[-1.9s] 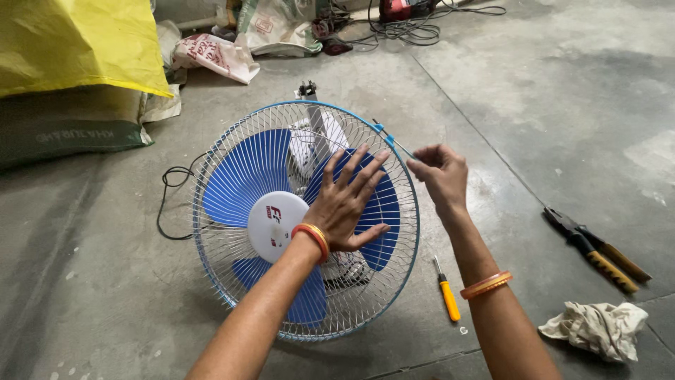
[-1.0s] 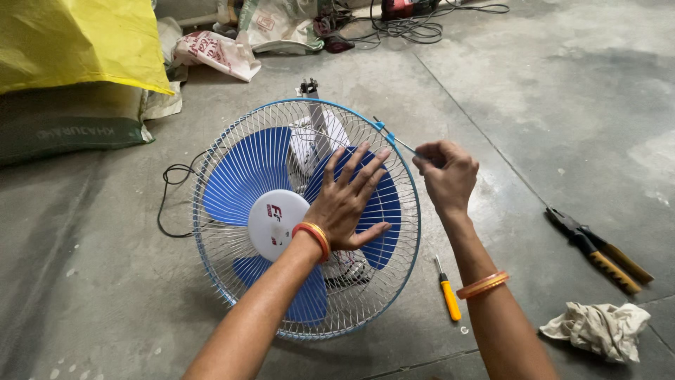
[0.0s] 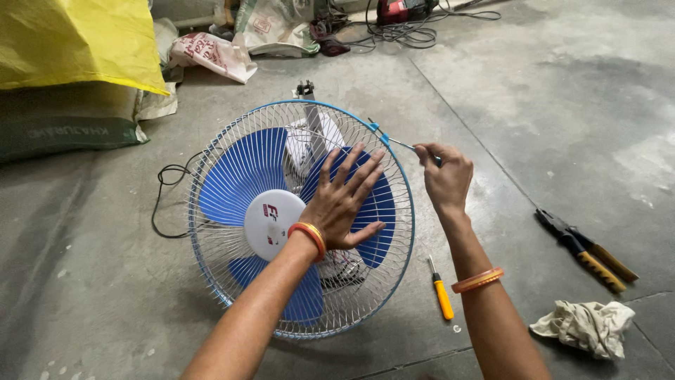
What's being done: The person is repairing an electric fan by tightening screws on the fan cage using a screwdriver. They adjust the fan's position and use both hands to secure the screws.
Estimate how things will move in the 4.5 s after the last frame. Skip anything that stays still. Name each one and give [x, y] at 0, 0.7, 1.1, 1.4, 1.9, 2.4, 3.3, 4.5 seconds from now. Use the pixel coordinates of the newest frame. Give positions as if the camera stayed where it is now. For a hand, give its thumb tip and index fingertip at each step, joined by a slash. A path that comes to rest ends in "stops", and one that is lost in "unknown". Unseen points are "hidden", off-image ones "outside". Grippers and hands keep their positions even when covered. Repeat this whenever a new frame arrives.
right hand: [415, 149]/[417, 146] [440, 146]/[441, 152] [432, 154]/[435, 151] [428, 164]/[431, 160] [425, 159]/[413, 166] [425, 163]/[426, 156] [425, 157]/[431, 181] [435, 139]/[426, 160]

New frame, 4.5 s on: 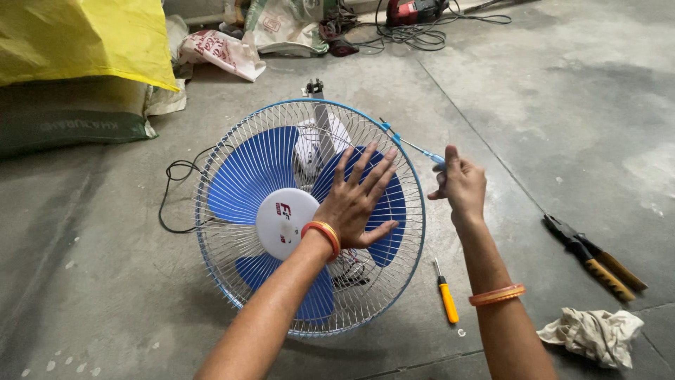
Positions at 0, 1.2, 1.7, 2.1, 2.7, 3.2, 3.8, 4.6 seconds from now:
right hand: [448, 145]/[438, 166] [439, 154]/[424, 164] [421, 161]/[436, 159] [428, 150]/[438, 164] [425, 159]/[427, 160] [425, 158]/[431, 146] [431, 146]/[434, 151] [425, 158]/[429, 165]

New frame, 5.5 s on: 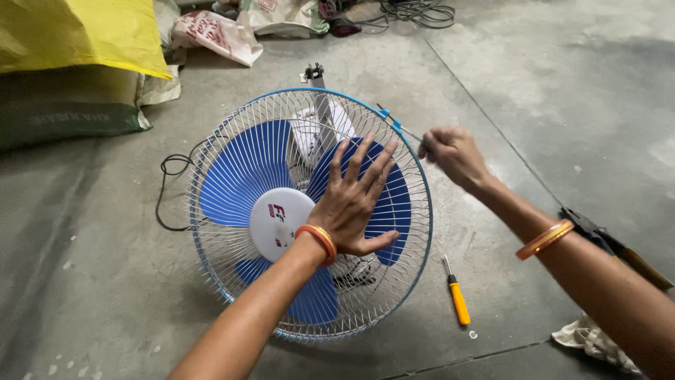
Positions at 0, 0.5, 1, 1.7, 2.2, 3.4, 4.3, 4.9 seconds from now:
blue-handled screwdriver: [426, 144] [430, 158] [430, 133] [426, 152] [426, 138] [430, 138] [428, 137] [420, 144]
right hand: [427, 131]/[425, 149] [418, 150]/[420, 152] [426, 128]/[433, 131] [419, 148]/[419, 150] [424, 135]/[423, 136] [427, 134]/[427, 135] [425, 135]/[429, 133] [423, 136]/[422, 141]

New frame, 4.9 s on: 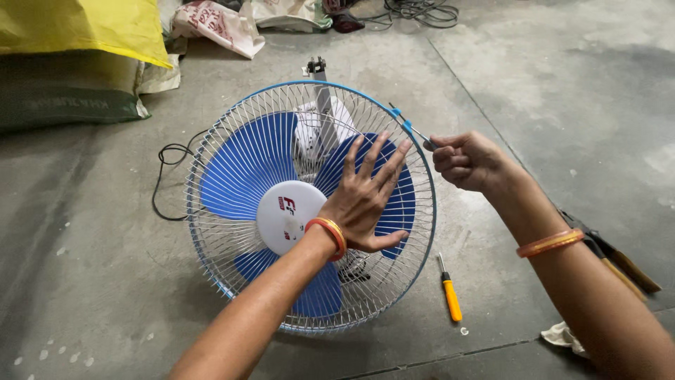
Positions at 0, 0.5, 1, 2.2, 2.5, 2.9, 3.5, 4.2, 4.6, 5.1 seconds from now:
blue-handled screwdriver: [431, 144] [434, 148] [435, 139] [447, 142] [449, 148] [447, 148] [447, 138] stops
right hand: [435, 136]/[434, 141] [429, 150]/[429, 145] [440, 137]/[432, 135] [444, 145]/[447, 138] [448, 153]/[449, 146] [444, 150]/[443, 140] [454, 138]/[451, 133] [467, 140]/[466, 143] [475, 129]/[466, 150] [459, 136]/[466, 135]

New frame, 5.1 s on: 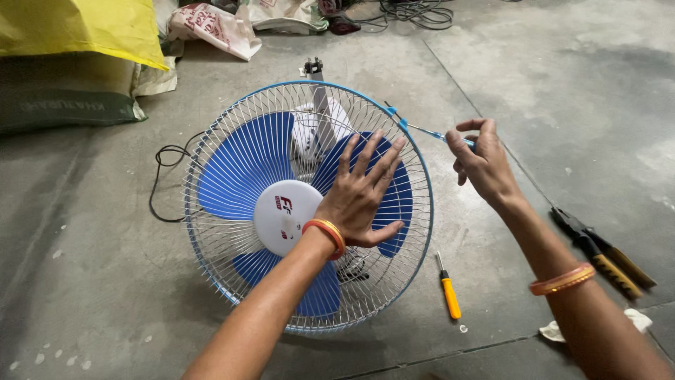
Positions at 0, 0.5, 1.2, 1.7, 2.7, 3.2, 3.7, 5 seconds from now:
blue-handled screwdriver: [442, 136] [444, 130] [430, 153] [444, 142] [435, 145] [445, 142] [444, 130] [447, 137]
right hand: [453, 131]/[460, 131] [456, 133]/[464, 127] [443, 146]/[434, 163] [446, 149]/[447, 146] [445, 147]/[435, 155] [458, 149]/[452, 145] [454, 132]/[455, 127] [458, 143]/[458, 138]

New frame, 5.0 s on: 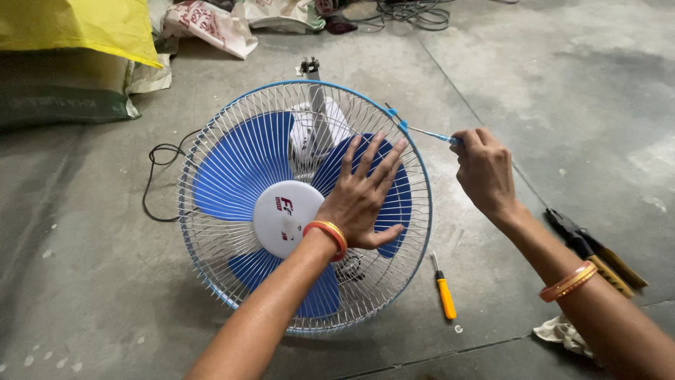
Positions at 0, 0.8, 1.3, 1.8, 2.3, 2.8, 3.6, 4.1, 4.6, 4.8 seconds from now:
blue-handled screwdriver: [445, 138] [439, 146] [445, 135] [441, 133] [438, 149] [447, 137] [448, 133] [444, 134] [435, 153] [434, 148]
right hand: [455, 145]/[456, 139] [450, 141]/[433, 149] [459, 139]/[450, 131] [453, 136]/[445, 133] [449, 152]/[440, 158] [453, 144]/[453, 134] [456, 135]/[455, 127] [447, 136]/[447, 129] [445, 146]/[428, 157] [442, 154]/[444, 152]

